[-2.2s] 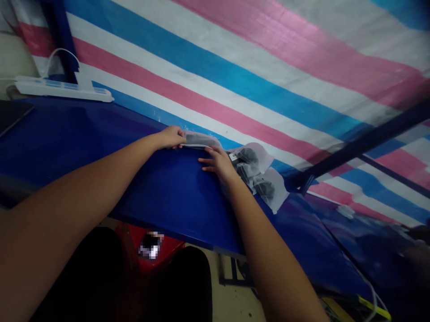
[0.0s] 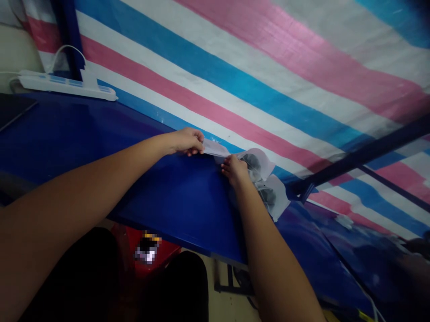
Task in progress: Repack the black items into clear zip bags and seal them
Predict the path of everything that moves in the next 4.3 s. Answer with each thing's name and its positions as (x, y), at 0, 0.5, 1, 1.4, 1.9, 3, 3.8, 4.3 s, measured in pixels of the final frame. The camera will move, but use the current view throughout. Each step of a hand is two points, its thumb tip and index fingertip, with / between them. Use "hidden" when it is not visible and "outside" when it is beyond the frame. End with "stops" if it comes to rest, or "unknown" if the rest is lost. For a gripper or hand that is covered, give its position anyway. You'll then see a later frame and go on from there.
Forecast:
frosted clear zip bag: (211, 148) (204, 147) (204, 148) (204, 149) (204, 150) (205, 150) (204, 158) (197, 159)
left hand: (204, 152)/(202, 144) (195, 141)/(191, 139) (204, 161)/(206, 159) (200, 162)/(204, 161) (202, 164)/(208, 163) (209, 162)/(207, 159) (203, 145)/(209, 145) (213, 146)/(210, 144)
right hand: (228, 155)/(225, 158) (227, 157)/(227, 157) (227, 154)/(225, 156) (224, 154)/(223, 159) (225, 157)/(224, 159) (225, 157)/(222, 158) (213, 155)/(218, 165) (208, 154)/(204, 159)

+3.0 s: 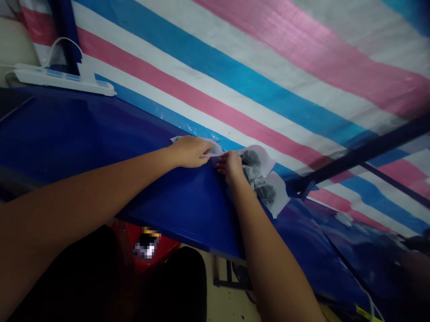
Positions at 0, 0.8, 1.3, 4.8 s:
frosted clear zip bag: (205, 146) (204, 155) (196, 156) (196, 142)
folded black fabric item: hidden (210, 148) hidden (214, 170)
left hand: (208, 158)/(207, 155) (203, 141)/(208, 141) (213, 142)/(210, 140) (188, 144)/(198, 139)
right hand: (225, 154)/(222, 155) (213, 152)/(218, 162) (208, 151)/(204, 155) (217, 162)/(215, 161)

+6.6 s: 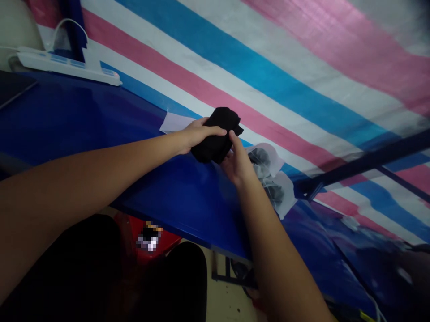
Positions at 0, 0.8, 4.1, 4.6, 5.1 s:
frosted clear zip bag: (180, 123) (180, 123) (180, 123) (192, 130) (194, 134)
folded black fabric item: (216, 135) (225, 144) (219, 152) stops
left hand: (227, 131)/(224, 125) (227, 151)/(224, 131) (227, 157)/(210, 165) (196, 136)/(198, 123) (198, 130)/(201, 130)
right hand: (233, 131)/(221, 137) (229, 134)/(220, 133) (228, 140)/(223, 140) (228, 139)/(222, 141) (223, 140)/(214, 143)

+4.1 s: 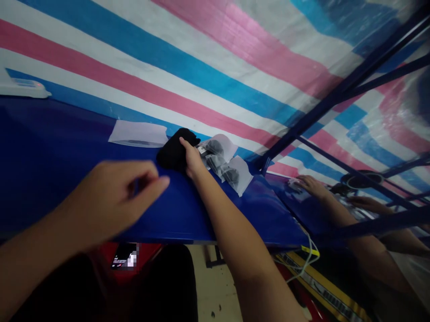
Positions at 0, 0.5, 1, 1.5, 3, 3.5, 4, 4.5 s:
frosted clear zip bag: (138, 134) (147, 134) (149, 138) (158, 133) (170, 137) stops
folded black fabric item: (177, 150) (176, 150) (172, 152) (168, 160) (174, 156) (176, 156) (181, 156) (187, 157)
left hand: (167, 157)/(155, 168) (150, 140)/(151, 127) (151, 134)/(155, 133) (156, 132)/(157, 132) (156, 142)/(152, 135) (154, 144)/(152, 144) (166, 157)/(161, 159) (175, 161)/(170, 162)
right hand: (180, 138)/(179, 139) (181, 138)/(178, 139) (173, 140)/(167, 144) (167, 147)/(164, 144) (174, 144)/(174, 145) (177, 143)/(177, 145) unknown

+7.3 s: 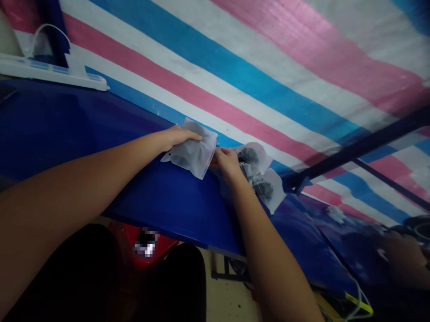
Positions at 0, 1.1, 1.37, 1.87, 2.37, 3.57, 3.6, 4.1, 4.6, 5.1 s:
frosted clear zip bag: (192, 149) (202, 181) (202, 181) (201, 176) (179, 149) (156, 142) (156, 142) (156, 144) (151, 139) (133, 129)
folded black fabric item: (189, 148) (198, 178) (199, 179) (197, 174) (175, 150) hidden hidden (151, 149) (145, 145) (127, 135)
left hand: (204, 139)/(194, 137) (206, 147)/(198, 151) (207, 149)/(199, 153) (202, 142)/(199, 144) (174, 123)/(171, 123) (165, 131)/(167, 121) (166, 131)/(165, 120) (173, 120)/(166, 119) (167, 123)/(160, 122) (176, 136)/(169, 128)
right hand: (213, 146)/(212, 151) (204, 147)/(207, 155) (207, 145)/(205, 153) (207, 147)/(210, 156) (209, 151)/(213, 160) (196, 163)/(195, 167) stops

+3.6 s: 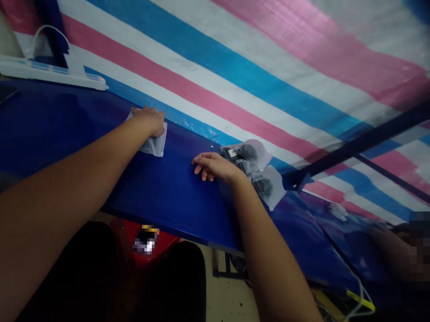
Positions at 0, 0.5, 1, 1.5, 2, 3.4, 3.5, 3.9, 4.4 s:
frosted clear zip bag: (151, 137) (152, 139) (148, 135) (129, 125) (105, 111) stops
folded black fabric item: hidden (145, 143) (140, 140) (122, 130) (99, 114) stops
frosted zip bag with black contents: (252, 154) (252, 154) (252, 154) (252, 154) (252, 154) (246, 149) (245, 148) (204, 137) (199, 148)
left hand: (164, 128)/(164, 118) (171, 117)/(164, 117) (165, 120)/(159, 120) (175, 134)/(168, 126) (174, 122)/(171, 124) (194, 143)/(187, 148) (194, 143)/(187, 149) (193, 126)/(192, 134) (204, 143)/(200, 138)
right hand: (195, 160)/(193, 164) (194, 160)/(192, 164) (195, 160)/(192, 163) (194, 160)/(193, 164) (193, 161)/(192, 164) (248, 158)/(254, 148) (251, 156)/(252, 148) (215, 144)/(211, 141) (206, 143)/(205, 143)

